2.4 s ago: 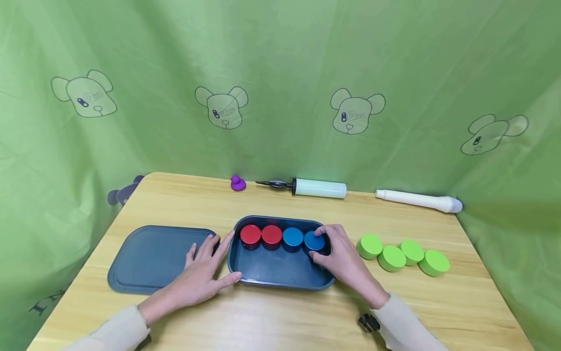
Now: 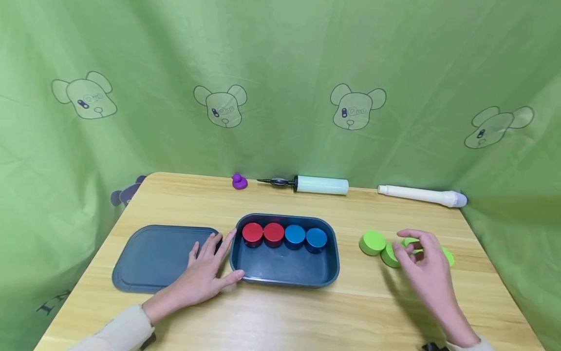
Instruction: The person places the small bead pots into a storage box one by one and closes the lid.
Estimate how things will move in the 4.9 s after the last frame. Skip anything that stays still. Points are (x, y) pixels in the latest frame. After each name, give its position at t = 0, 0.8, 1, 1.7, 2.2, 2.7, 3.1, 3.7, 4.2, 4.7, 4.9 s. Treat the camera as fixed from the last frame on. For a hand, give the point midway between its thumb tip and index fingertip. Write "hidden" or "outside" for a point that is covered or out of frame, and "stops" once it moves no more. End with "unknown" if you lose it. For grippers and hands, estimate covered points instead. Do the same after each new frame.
green round bead pot: (448, 257) (448, 257) (448, 257) (448, 257) (438, 257) (438, 258) (444, 260) (448, 259) (441, 257) (416, 252) (409, 250)
right hand: (408, 237) (437, 243) (445, 244) (447, 249) (448, 249) (449, 253) (455, 255) (458, 257) (451, 254) (425, 249) (418, 246)

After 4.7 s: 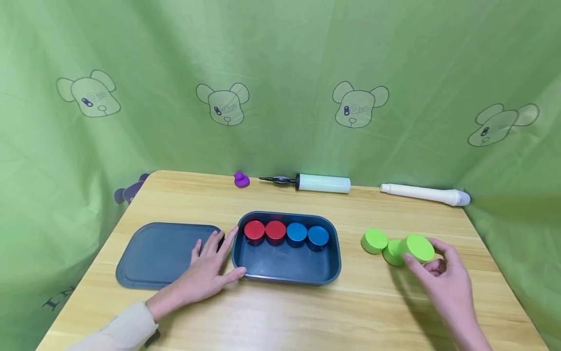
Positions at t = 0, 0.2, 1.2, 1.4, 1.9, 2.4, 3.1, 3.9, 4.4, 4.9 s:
green round bead pot: (418, 250) (412, 248) (389, 244) (377, 244) (341, 244) (324, 242) (299, 243) (266, 253) (259, 255) (252, 252)
right hand: (428, 248) (420, 245) (398, 240) (385, 240) (351, 241) (335, 240) (310, 242) (280, 250) (274, 252) (272, 251)

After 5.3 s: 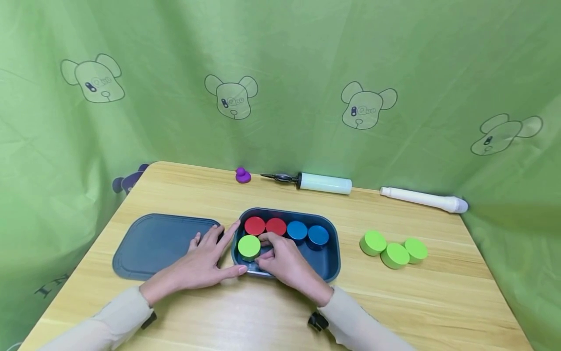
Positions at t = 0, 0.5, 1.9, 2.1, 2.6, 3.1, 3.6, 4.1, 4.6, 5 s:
right hand: (272, 248) (272, 247) (303, 240) (311, 240) (347, 231) (381, 235) (421, 241) (438, 249) (430, 249) (427, 248)

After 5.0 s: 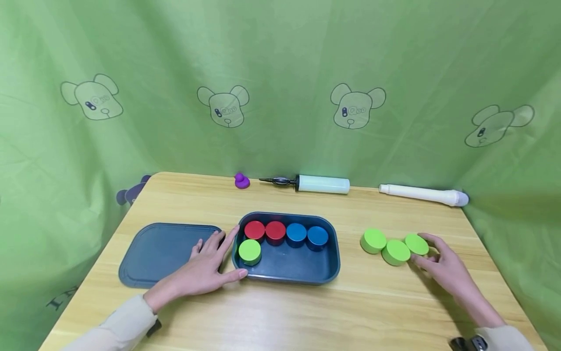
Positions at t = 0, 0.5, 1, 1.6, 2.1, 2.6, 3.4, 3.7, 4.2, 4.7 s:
green round bead pot: (416, 246) (426, 240) (402, 235) (349, 239) (313, 244) (284, 251) (275, 253) stops
right hand: (427, 243) (438, 237) (414, 231) (361, 236) (325, 242) (297, 248) (290, 251) (289, 251) (293, 245) (306, 231)

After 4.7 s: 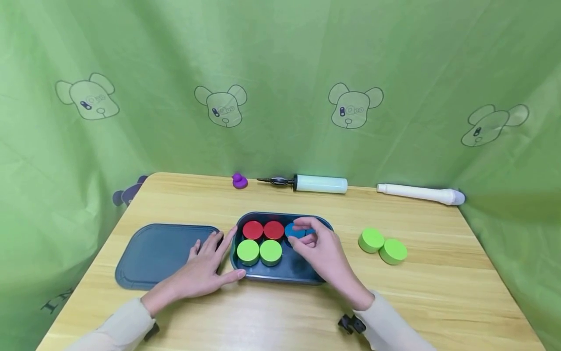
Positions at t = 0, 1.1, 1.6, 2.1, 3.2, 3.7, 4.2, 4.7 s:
green round bead pot: (394, 252) (394, 252) (394, 252) (394, 251) (395, 254) (394, 253) (387, 252) (372, 247)
right hand: (304, 231) (360, 231) (389, 239) (409, 247) (406, 251) (405, 251) (397, 249) (382, 245)

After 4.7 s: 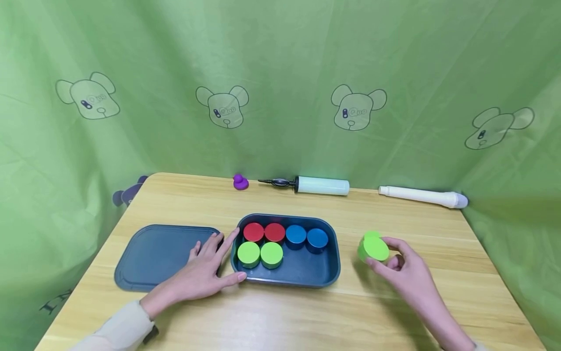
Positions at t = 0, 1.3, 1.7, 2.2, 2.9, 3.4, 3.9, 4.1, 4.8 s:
green round bead pot: (374, 251) (308, 252) (300, 255) (296, 256) stops
right hand: (384, 248) (322, 250) (313, 254) (311, 255) (311, 254) (323, 247) (351, 240) (364, 236) (387, 238)

